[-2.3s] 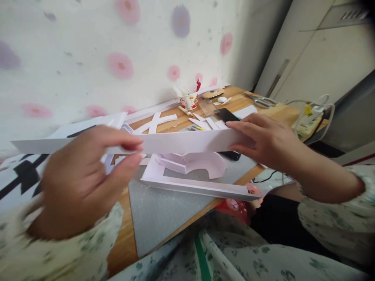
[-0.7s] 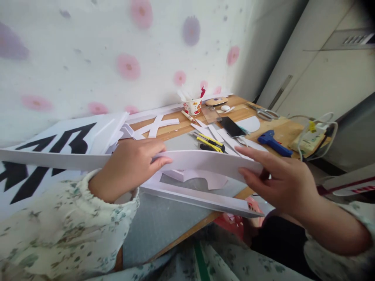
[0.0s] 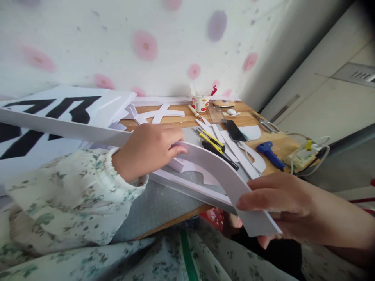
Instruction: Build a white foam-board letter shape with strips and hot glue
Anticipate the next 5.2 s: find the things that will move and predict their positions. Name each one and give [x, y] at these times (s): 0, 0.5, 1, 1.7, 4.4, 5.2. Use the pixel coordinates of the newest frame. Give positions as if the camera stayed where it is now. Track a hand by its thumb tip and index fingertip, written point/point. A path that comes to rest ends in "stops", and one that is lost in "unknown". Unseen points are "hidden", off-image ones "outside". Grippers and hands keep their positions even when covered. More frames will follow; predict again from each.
long white foam strip: [114, 138] [114, 139] [115, 143] [112, 142] [70, 126] [61, 135]
yellow utility knife: [212, 141] [212, 141] [212, 141] [212, 141] [284, 112] [191, 133]
left hand: [185, 149]/[176, 149] [184, 151]/[174, 151] [182, 154]/[172, 154] [180, 160]/[174, 158] [163, 126]/[159, 127] [169, 129]/[162, 132]
right hand: [255, 241]/[236, 224] [240, 221]/[244, 204] [232, 218]/[228, 188] [218, 197]/[230, 186] [267, 114]/[272, 111] [199, 162]/[191, 131]

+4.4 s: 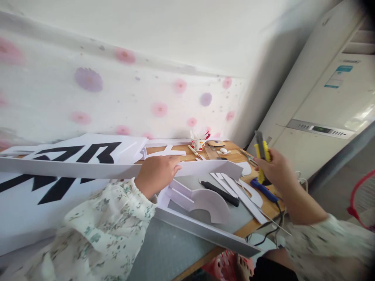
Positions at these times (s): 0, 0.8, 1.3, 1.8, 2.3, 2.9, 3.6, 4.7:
long white foam strip: [120, 171] [115, 178] [108, 174] [103, 173] [77, 164] [96, 169] [106, 159] [127, 153]
short curved white foam piece: hidden hidden hidden hidden hidden hidden [228, 159] [224, 176]
yellow utility knife: [262, 155] [198, 173] [196, 171] [193, 171] [211, 173] [213, 185] [221, 181] [221, 181]
left hand: [179, 167]/[174, 168] [183, 169]/[177, 172] [181, 164]/[174, 169] [176, 158]/[170, 163] [151, 140]/[147, 143] [169, 155]/[167, 157] [177, 156]/[173, 158] [217, 184]/[215, 186]
right hand: [251, 157]/[254, 154] [209, 197]/[200, 171] [208, 199]/[198, 170] [203, 199]/[195, 171] [215, 191]/[209, 163] [211, 183]/[204, 179] [218, 164]/[223, 145] [216, 176]/[223, 186]

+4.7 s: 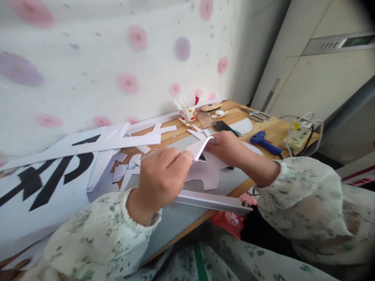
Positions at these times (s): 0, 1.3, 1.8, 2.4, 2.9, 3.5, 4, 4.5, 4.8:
short curved white foam piece: [203, 145] [214, 136] [211, 142] [214, 153] [197, 166] [204, 172] [202, 172] [201, 174] [199, 174]
small white foam offcut: hidden hidden hidden [164, 138] [165, 146] [166, 155] stops
left hand: [189, 158]/[188, 161] [174, 156]/[183, 144] [193, 165]/[189, 137] [168, 147]/[163, 129] [187, 165]/[187, 165] [191, 168]/[196, 164] [191, 167]/[192, 167] [189, 172]/[188, 176] [187, 171]/[185, 178]
right hand: [198, 147]/[208, 155] [219, 141]/[205, 126] [212, 147]/[200, 128] [210, 153]/[206, 149] [205, 173]/[191, 154] [214, 192]/[205, 187] [208, 193]/[211, 188] [206, 188]/[209, 188] [203, 185]/[208, 187]

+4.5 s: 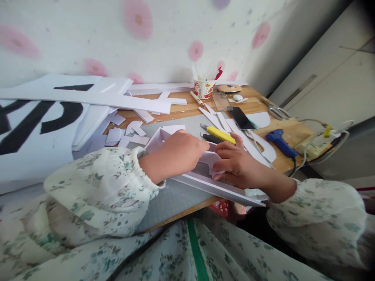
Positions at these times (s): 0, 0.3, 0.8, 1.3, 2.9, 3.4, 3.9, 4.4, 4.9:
long white foam strip: [85, 97] [85, 97] [85, 97] [85, 97] [58, 87] [54, 87] [62, 97] [73, 66] [112, 89]
short curved white foam piece: [212, 158] [209, 158] [208, 157] [208, 158] [222, 115] [209, 114] [197, 112] [185, 111] [185, 111]
left hand: [199, 154]/[197, 158] [196, 152]/[192, 159] [192, 151]/[189, 158] [196, 153]/[190, 160] [142, 109]/[143, 116] [123, 103]/[127, 110] [133, 128]/[141, 105] [133, 95]/[127, 57] [155, 94]/[155, 64]
right hand: [214, 175]/[217, 176] [212, 171]/[215, 173] [211, 167]/[212, 171] [211, 171]/[213, 173] [225, 116]/[224, 121] [160, 117]/[159, 104] [181, 127]/[173, 110] [207, 98]/[198, 68] [239, 127]/[236, 123]

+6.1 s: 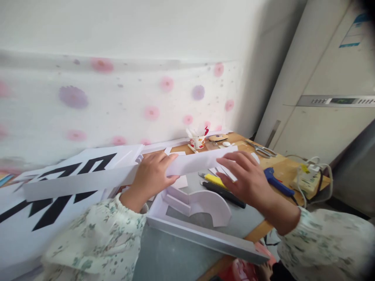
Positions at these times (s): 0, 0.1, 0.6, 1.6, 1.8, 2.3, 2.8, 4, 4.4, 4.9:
long white foam strip: [135, 174] [134, 175] [129, 181] [114, 190] [112, 186] [101, 197] [93, 198] [104, 193] [104, 195] [104, 198]
black utility knife: [224, 194] [224, 194] [224, 194] [224, 194] [224, 194] [224, 194] [224, 194] [217, 188] [246, 180] [206, 191]
left hand: [176, 175]/[178, 156] [178, 176]/[180, 156] [175, 177]/[176, 157] [171, 173]/[171, 161] [177, 177]/[174, 152] [179, 200]/[174, 166] [178, 214]/[168, 173] [177, 171]/[171, 155] [176, 170]/[170, 153] [176, 173]/[172, 159]
right hand: [218, 172]/[215, 161] [201, 175]/[196, 153] [196, 166]/[191, 157] [191, 169]/[187, 161] [202, 170]/[191, 151] [205, 202]/[186, 160] [195, 218]/[174, 165] [218, 194]/[220, 190] [234, 178]/[224, 162] [202, 186]/[193, 162]

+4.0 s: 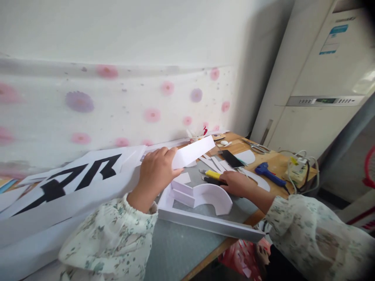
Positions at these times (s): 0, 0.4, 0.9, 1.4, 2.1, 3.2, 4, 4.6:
long white foam strip: [123, 183] [123, 186] [124, 188] [120, 190] [118, 183] [135, 165] stops
medium white foam strip: hidden hidden hidden hidden hidden [223, 161] [214, 176] [218, 175]
black utility knife: [218, 182] [243, 171] [210, 179] [207, 186] [228, 184] [239, 182] stops
left hand: [183, 166]/[176, 151] [181, 165]/[176, 150] [181, 167]/[178, 155] [182, 165]/[176, 155] [179, 169]/[178, 152] [185, 164]/[181, 146] [194, 176]/[189, 183] [201, 189]/[198, 194]
right hand: [219, 187]/[220, 184] [234, 169]/[223, 157] [207, 175]/[197, 156] [205, 185]/[197, 166] [228, 168]/[224, 160] [214, 165]/[218, 152] [233, 171]/[238, 173] [237, 159]/[250, 171]

